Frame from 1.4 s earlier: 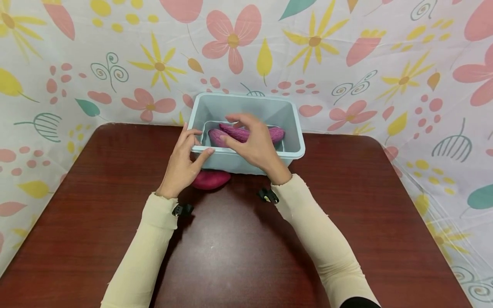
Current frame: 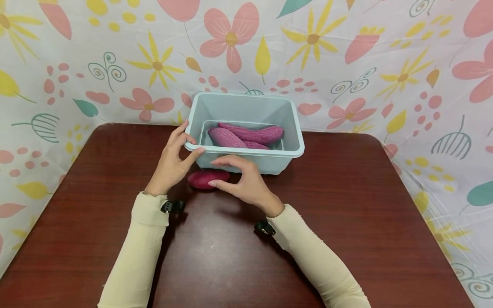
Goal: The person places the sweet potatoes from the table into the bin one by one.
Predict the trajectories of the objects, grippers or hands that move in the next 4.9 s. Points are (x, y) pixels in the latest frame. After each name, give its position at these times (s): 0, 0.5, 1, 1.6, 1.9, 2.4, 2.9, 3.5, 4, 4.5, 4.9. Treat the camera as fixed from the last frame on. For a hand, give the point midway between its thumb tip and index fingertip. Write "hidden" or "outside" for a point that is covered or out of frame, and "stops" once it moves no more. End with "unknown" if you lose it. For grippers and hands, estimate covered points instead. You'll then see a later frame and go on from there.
dark red smooth sweet potato: (209, 179) (209, 179) (207, 179) (208, 184) (208, 184) (209, 180) (210, 179) (223, 159) (241, 136) (258, 125) (263, 123)
right hand: (219, 174) (210, 177) (209, 179) (212, 184) (212, 182) (211, 180) (213, 179) (227, 157) (245, 135) (262, 123) (266, 122)

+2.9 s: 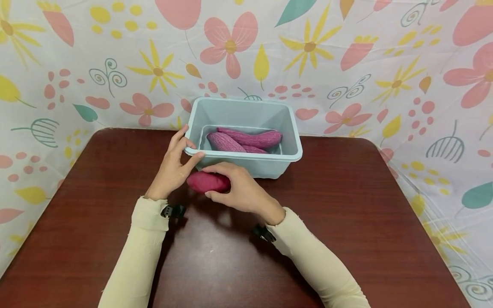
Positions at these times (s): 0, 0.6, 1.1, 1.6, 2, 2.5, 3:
dark red smooth sweet potato: (210, 182) (223, 162) (241, 139) (257, 129) (262, 127) (263, 128) (263, 132)
right hand: (212, 182) (226, 161) (245, 139) (261, 128) (265, 126) stops

